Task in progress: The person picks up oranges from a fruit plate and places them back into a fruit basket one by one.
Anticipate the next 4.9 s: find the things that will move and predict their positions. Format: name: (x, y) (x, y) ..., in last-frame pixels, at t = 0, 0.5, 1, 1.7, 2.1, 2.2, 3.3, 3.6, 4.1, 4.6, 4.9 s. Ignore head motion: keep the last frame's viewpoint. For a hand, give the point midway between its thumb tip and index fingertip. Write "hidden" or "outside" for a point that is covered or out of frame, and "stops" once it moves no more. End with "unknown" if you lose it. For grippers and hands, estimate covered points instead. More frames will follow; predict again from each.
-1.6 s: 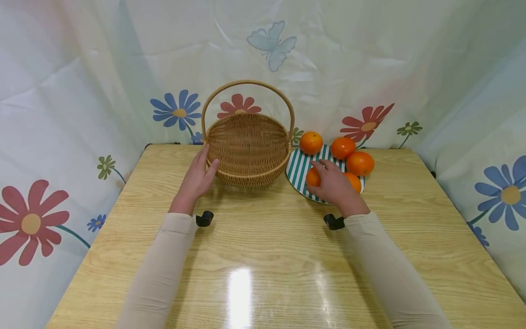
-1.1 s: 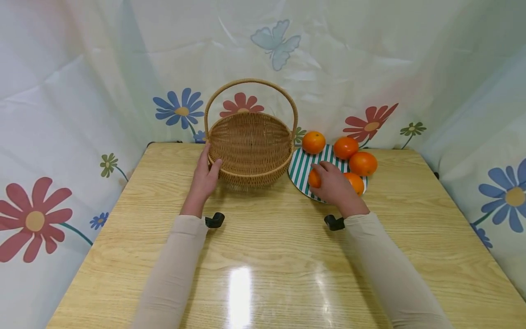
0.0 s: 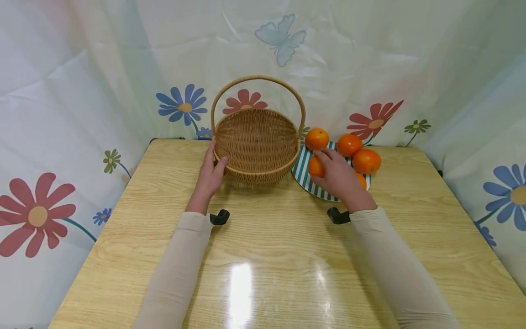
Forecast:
orange: (318, 166) (315, 159) (313, 153) (306, 145) (302, 140) (300, 141) (285, 142) (280, 149) (256, 155) stops
right hand: (324, 164) (322, 158) (320, 152) (312, 144) (307, 140) (306, 140) (290, 142) (290, 143) (296, 145) (306, 150) (311, 154)

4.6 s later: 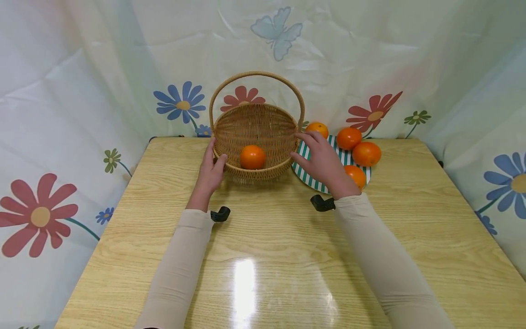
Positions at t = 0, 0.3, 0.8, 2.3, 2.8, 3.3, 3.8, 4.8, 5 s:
orange: (353, 178) (353, 178) (353, 178) (353, 178) (346, 175) (346, 176) (346, 177) (338, 165) (334, 163)
right hand: (306, 145) (311, 149) (320, 154) (345, 168) (348, 173) (351, 175) (353, 175) (343, 164) (340, 161)

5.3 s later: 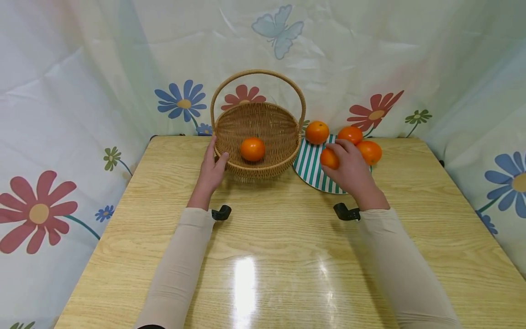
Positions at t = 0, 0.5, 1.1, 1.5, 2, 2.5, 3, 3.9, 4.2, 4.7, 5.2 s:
orange: (331, 158) (328, 154) (323, 151) (319, 147) (313, 144) (306, 142) (301, 139) (291, 140) (288, 141) (258, 156) (258, 156)
right hand: (337, 157) (333, 154) (328, 149) (324, 146) (318, 142) (310, 139) (305, 138) (295, 138) (293, 139) (297, 142) (301, 146)

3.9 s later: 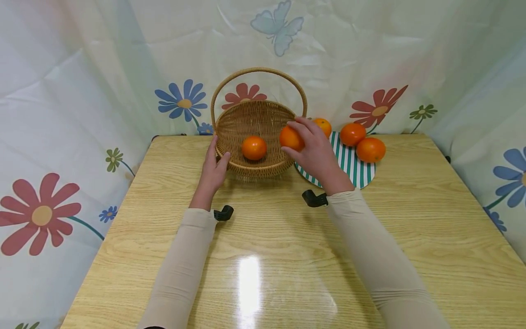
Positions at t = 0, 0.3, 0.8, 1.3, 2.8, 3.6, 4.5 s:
orange: (292, 138) (289, 139) (259, 155) stops
right hand: (296, 136) (294, 137) (298, 140) (302, 144) (320, 144) (332, 142) (342, 143)

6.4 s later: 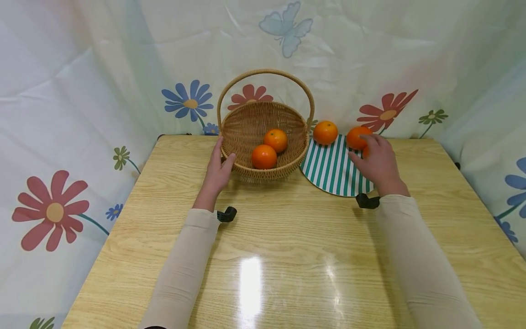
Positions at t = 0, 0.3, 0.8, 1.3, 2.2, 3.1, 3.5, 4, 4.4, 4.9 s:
orange: (376, 153) (376, 153) (376, 153) (373, 151) (373, 150) (372, 152) (372, 154) (369, 155) (367, 155) (362, 153)
right hand: (367, 144) (370, 144) (375, 144) (379, 146) (382, 147) (381, 149) (381, 151) (378, 151) (376, 150) (371, 149)

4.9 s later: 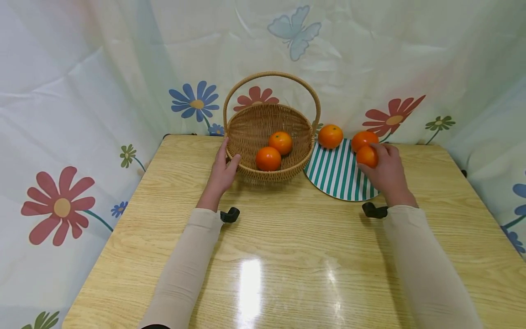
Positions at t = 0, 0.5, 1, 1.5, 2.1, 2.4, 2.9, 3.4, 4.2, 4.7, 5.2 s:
orange: (368, 157) (364, 154) (358, 151) (352, 148) (346, 145) (343, 144) (337, 142) (332, 140) (323, 139) (316, 139) (312, 139)
right hand: (376, 153) (373, 149) (367, 147) (360, 144) (354, 142) (352, 142) (346, 141) (340, 140) (331, 138) (324, 138) (320, 139)

